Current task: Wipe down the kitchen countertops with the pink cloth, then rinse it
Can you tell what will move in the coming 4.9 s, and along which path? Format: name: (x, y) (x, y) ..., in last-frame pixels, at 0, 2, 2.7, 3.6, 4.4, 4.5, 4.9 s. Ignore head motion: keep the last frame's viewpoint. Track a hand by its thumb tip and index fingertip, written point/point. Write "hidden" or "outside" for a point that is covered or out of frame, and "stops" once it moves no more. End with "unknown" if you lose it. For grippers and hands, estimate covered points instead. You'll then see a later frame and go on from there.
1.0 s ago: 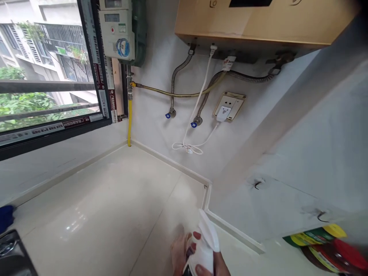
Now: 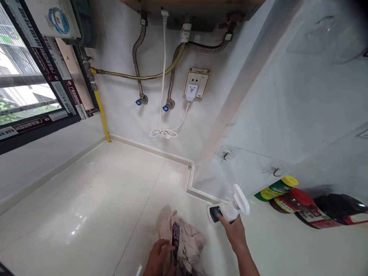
white spray bottle: (227, 209) (179, 158) stops
pink cloth with purple band: (181, 242) (178, 235) (170, 242) (204, 245) (181, 229) (183, 227) (178, 221)
left hand: (169, 268)/(173, 250) (168, 251)/(170, 235) (154, 247)/(156, 241) (153, 255)/(158, 246) (151, 256)/(156, 245) (150, 257)/(155, 246) unknown
right hand: (219, 213)/(228, 207) (175, 167)/(179, 163) (191, 263)/(184, 248) (223, 246)/(223, 239) (173, 221)/(169, 211) (177, 221)/(176, 210) (170, 200)/(172, 191)

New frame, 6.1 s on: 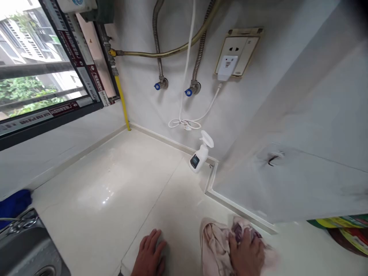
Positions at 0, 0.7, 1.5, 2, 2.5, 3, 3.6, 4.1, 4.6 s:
pink cloth with purple band: (230, 247) (155, 217) outside (147, 258) outside (149, 274) outside outside outside
left hand: (156, 255)/(165, 244) (161, 273)/(161, 253) outside outside outside outside outside outside outside
right hand: (232, 237)/(246, 229) (143, 224)/(139, 209) outside/(257, 275) outside/(135, 251) outside outside/(136, 261) outside outside outside

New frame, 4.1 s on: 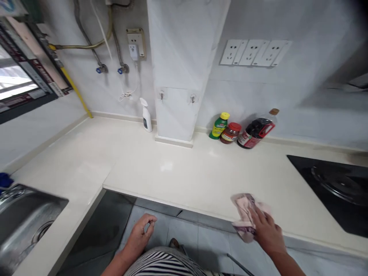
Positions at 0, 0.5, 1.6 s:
pink cloth with purple band: (248, 215) (180, 200) (99, 172)
left hand: (154, 223)/(157, 223) (138, 231)/(143, 228) (85, 178)/(84, 175)
right hand: (257, 230)/(247, 210) (181, 213)/(176, 199) (105, 171)/(114, 162)

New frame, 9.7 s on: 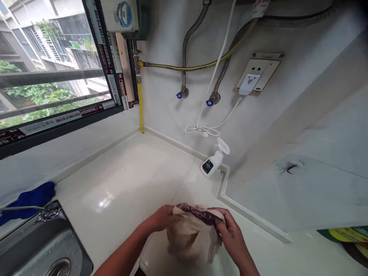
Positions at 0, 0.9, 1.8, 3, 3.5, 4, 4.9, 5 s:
pink cloth with purple band: (194, 232) (183, 232) (173, 236) (185, 190) (175, 228) (176, 235) (178, 216) (178, 216)
right hand: (213, 219)/(210, 213) (212, 222)/(210, 223) (217, 247)/(213, 248) (226, 206)/(227, 206) unknown

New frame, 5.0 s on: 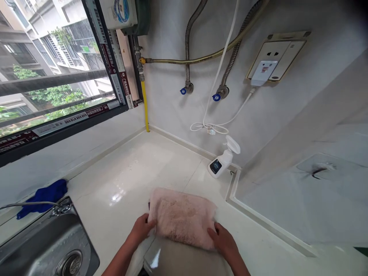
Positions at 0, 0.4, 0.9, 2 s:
pink cloth with purple band: (183, 218) (185, 220) (154, 205) (167, 214)
left hand: (155, 220)/(153, 222) (155, 214)/(155, 213) (135, 189)/(138, 184) (149, 214)/(147, 206)
right hand: (210, 228)/(213, 233) (214, 227)/(213, 229) (222, 231)/(222, 226) (232, 241)/(233, 239)

